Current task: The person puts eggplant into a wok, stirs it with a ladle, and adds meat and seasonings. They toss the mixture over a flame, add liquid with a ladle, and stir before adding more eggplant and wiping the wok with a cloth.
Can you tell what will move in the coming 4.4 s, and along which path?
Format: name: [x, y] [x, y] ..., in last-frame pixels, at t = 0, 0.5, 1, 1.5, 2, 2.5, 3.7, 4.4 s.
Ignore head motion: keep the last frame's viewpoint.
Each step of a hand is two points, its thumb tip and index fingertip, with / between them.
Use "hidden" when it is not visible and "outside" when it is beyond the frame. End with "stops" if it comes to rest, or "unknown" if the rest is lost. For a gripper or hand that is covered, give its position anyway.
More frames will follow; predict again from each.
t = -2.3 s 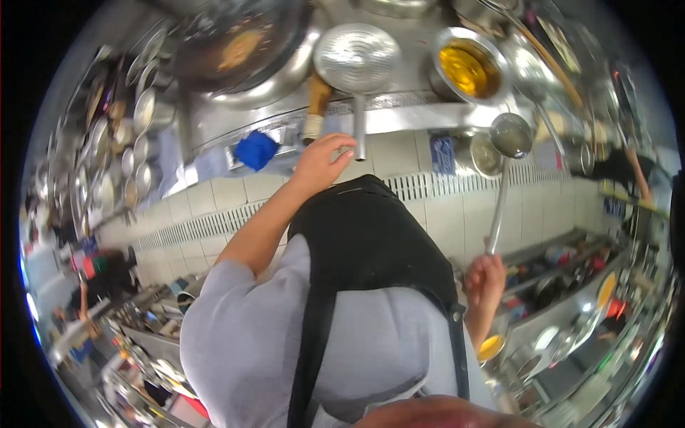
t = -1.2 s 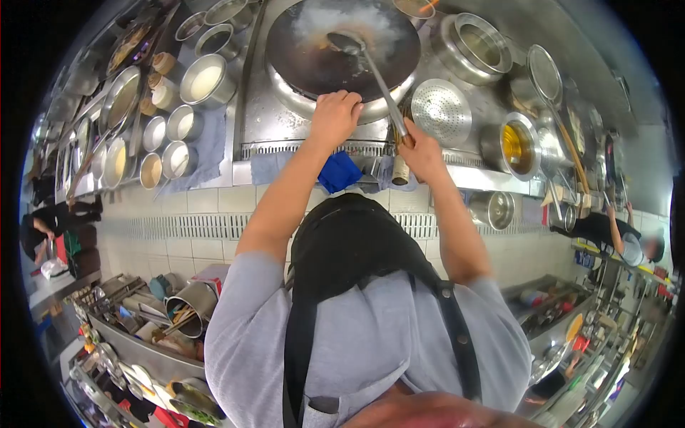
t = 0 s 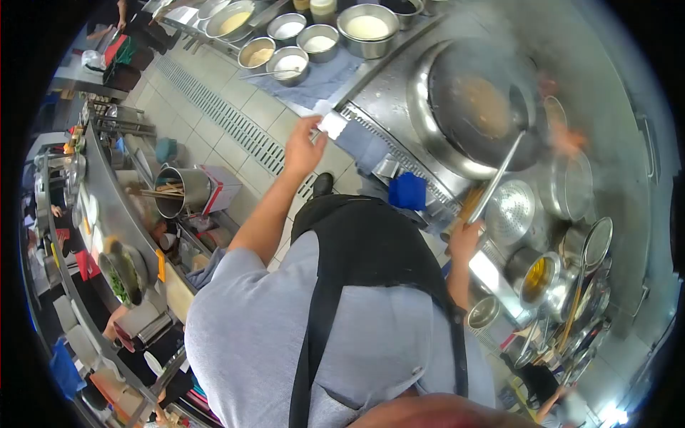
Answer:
long steel ladle with wooden grip: [501, 171] [475, 143] [362, 92] [322, 83] [294, 66] [306, 67] [470, 122] [493, 144]
small metal seasoning spoon: [270, 74] [264, 66] [258, 68] [239, 57] [229, 56] [255, 30] [246, 61] [242, 62]
left hand: [325, 132]/[319, 119] [262, 67]/[264, 70] [246, 73]/[252, 72] [232, 63]/[235, 64] [220, 62]/[225, 61] [249, 33]/[255, 34] [235, 62]/[237, 66] [458, 160]/[464, 144]
right hand: [465, 219]/[476, 214] [420, 205]/[426, 203] [367, 180]/[370, 162] [342, 159]/[341, 142] [292, 136]/[301, 121] [285, 138]/[296, 126] [436, 161]/[439, 157] [477, 192]/[477, 184]

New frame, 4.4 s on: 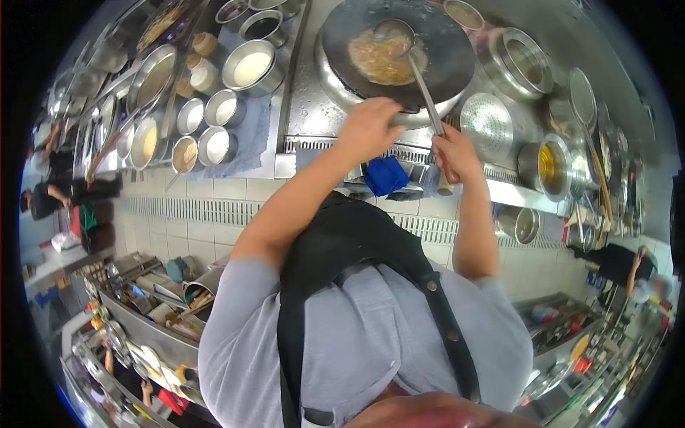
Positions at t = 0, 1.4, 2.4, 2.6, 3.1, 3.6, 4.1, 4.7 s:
long steel ladle with wooden grip: [422, 86] [260, 45] [432, 82] [446, 101] [441, 112] [409, 84] [383, 75] [380, 75]
tan sauce squeeze bottle: [186, 88] [171, 88] [277, 82] [359, 61] [363, 57] [203, 57] [177, 83] [185, 85]
left hand: [399, 126]/[394, 109] [178, 86]/[164, 81] [294, 93]/[277, 78] [362, 77]/[349, 52] [371, 69]/[360, 48] [217, 56]/[205, 48] [184, 82]/[172, 79] [193, 60]/[187, 55]
right hand: [438, 138]/[434, 131] [267, 87]/[279, 72] [424, 144]/[432, 121] [445, 174]/[450, 150] [455, 180]/[447, 158] [424, 145]/[428, 121] [384, 144]/[400, 118] [376, 128]/[392, 111]

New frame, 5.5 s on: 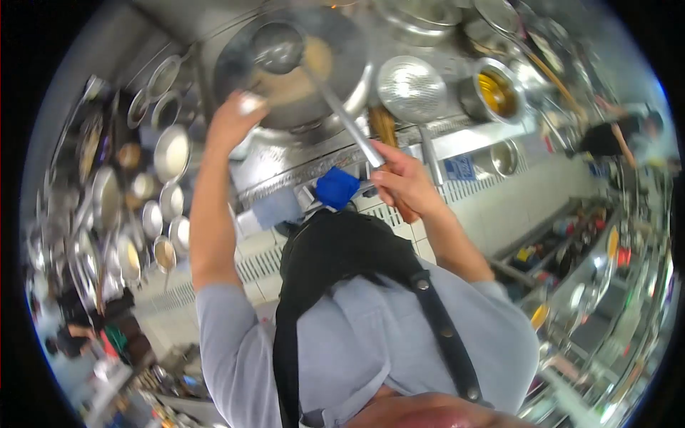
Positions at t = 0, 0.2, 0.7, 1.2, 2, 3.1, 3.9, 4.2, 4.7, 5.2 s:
long steel ladle with wooden grip: [334, 107] [346, 110] [332, 114] [300, 101] [295, 110] [341, 106] [324, 101] [305, 106] [304, 88] [344, 119]
squeeze bottle with stained white cap: [246, 116] [269, 98] [255, 105] [109, 176] hidden [132, 179] [132, 179] hidden hidden hidden
dark sauce squeeze bottle: [134, 157] [134, 157] [134, 157] [133, 157] [132, 157] [247, 75] [158, 130] [124, 141] [128, 165] hidden
left hand: [260, 110]/[238, 94] [281, 102]/[265, 87] [271, 99]/[252, 87] [111, 161]/[100, 165] [135, 162]/[122, 152] [257, 78]/[257, 66] [160, 101]/[142, 90] [134, 136]/[114, 137] [133, 156]/[116, 156] [408, 249]/[416, 235]
right hand: [374, 177]/[369, 145] [387, 184]/[380, 153] [380, 179]/[368, 152] [322, 161]/[326, 131] [293, 166]/[303, 139] [380, 178]/[375, 147] [346, 150]/[345, 126] [316, 159]/[322, 134] [319, 142]/[319, 114] [432, 212]/[436, 187]

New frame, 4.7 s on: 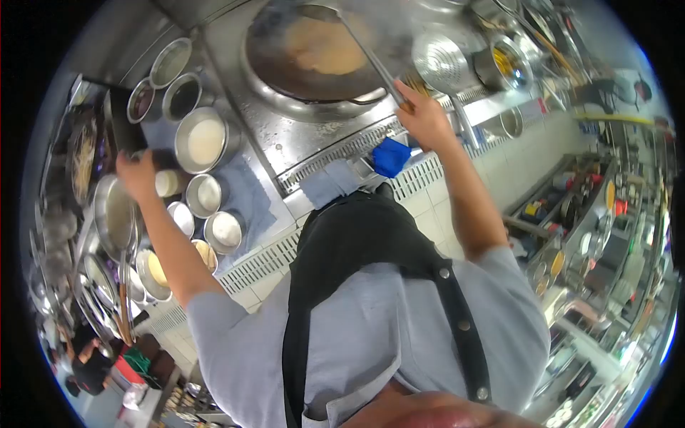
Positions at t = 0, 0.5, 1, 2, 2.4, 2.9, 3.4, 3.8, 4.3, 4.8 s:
long steel ladle with wooden grip: [372, 59] [409, 90] [409, 90] [409, 90] [409, 90] [409, 90] [409, 90] [408, 91] [424, 63] [409, 79]
left hand: [151, 149]/[126, 153] [484, 205]/[490, 191] [543, 225]/[544, 220] [526, 189]/[522, 192] [556, 195]/[552, 198] [546, 189]/[541, 189] [514, 241]/[506, 244] [499, 254]/[494, 255] [434, 264]/[427, 265] [367, 203]/[356, 197]
right hand: [405, 111]/[400, 84] [499, 171]/[501, 150] [533, 224]/[531, 217] [550, 103]/[546, 103] [547, 87]/[541, 86] [548, 139]/[547, 141] [539, 150]/[529, 145] [440, 119]/[427, 88] [451, 88]/[445, 87] [431, 113]/[426, 114]

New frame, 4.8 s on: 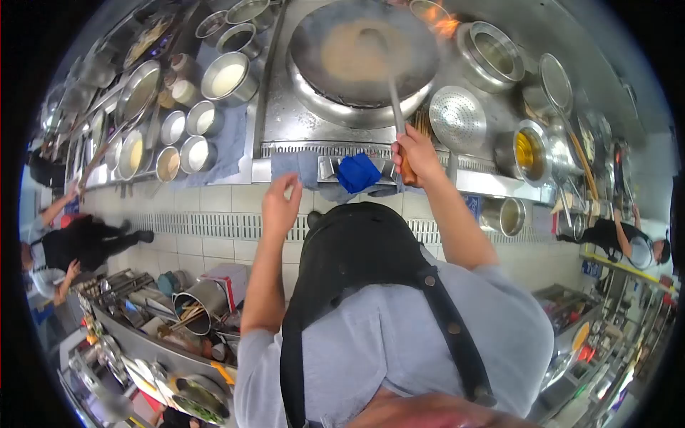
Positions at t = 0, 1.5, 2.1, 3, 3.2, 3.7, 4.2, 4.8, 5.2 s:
long steel ladle with wooden grip: [394, 96] [541, 28] [577, 43] [536, 42] [437, 25] [216, 82] [210, 94] [210, 101] [199, 100]
left hand: [301, 185]/[295, 176] [346, 191]/[343, 183] [353, 174]/[350, 165] [305, 160]/[297, 154] [247, 112]/[237, 108] [211, 96]/[207, 98] [207, 96]/[206, 97] [207, 96]/[206, 97] [206, 109]/[205, 108]
right hand: [400, 133]/[395, 133] [519, 39]/[520, 39] [559, 60]/[559, 51] [511, 96]/[509, 92] [447, 104]/[442, 99] [272, 127]/[273, 101] [264, 140]/[269, 115] [263, 141]/[269, 118] [258, 129]/[258, 122]

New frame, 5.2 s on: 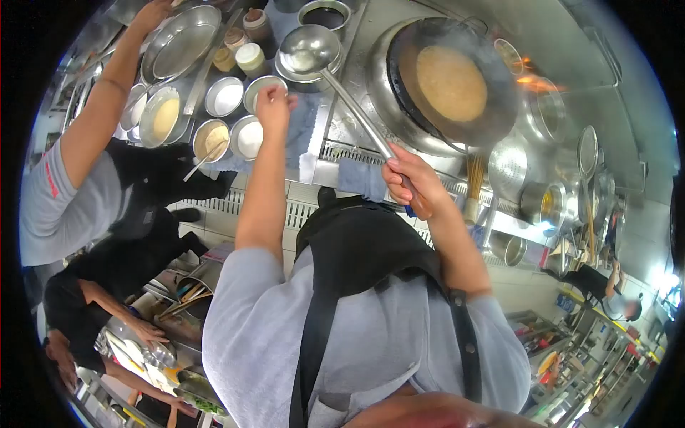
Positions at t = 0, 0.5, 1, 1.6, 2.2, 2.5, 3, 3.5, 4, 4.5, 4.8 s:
long steel ladle with wooden grip: [353, 109] [500, 141] [508, 137] [505, 136] [486, 136] [495, 136] [503, 127] [497, 132] [390, 89] [353, 104] [358, 105]
left hand: [285, 90]/[281, 88] [348, 215]/[342, 211] [399, 229]/[393, 224] [404, 213]/[399, 207] [474, 157]/[470, 154] [472, 154]/[468, 152] [423, 211]/[421, 197] [390, 178]/[381, 168] [302, 80]/[300, 84] [301, 79]/[300, 82] [302, 89]/[302, 90]
right hand: [393, 162]/[379, 145] [499, 195]/[494, 167] [506, 185]/[509, 162] [500, 188]/[501, 167] [488, 194]/[491, 172] [494, 195]/[500, 174] [497, 170]/[503, 150] [485, 195]/[494, 180] [420, 166]/[420, 136] [391, 172]/[389, 139] [392, 163]/[387, 136]

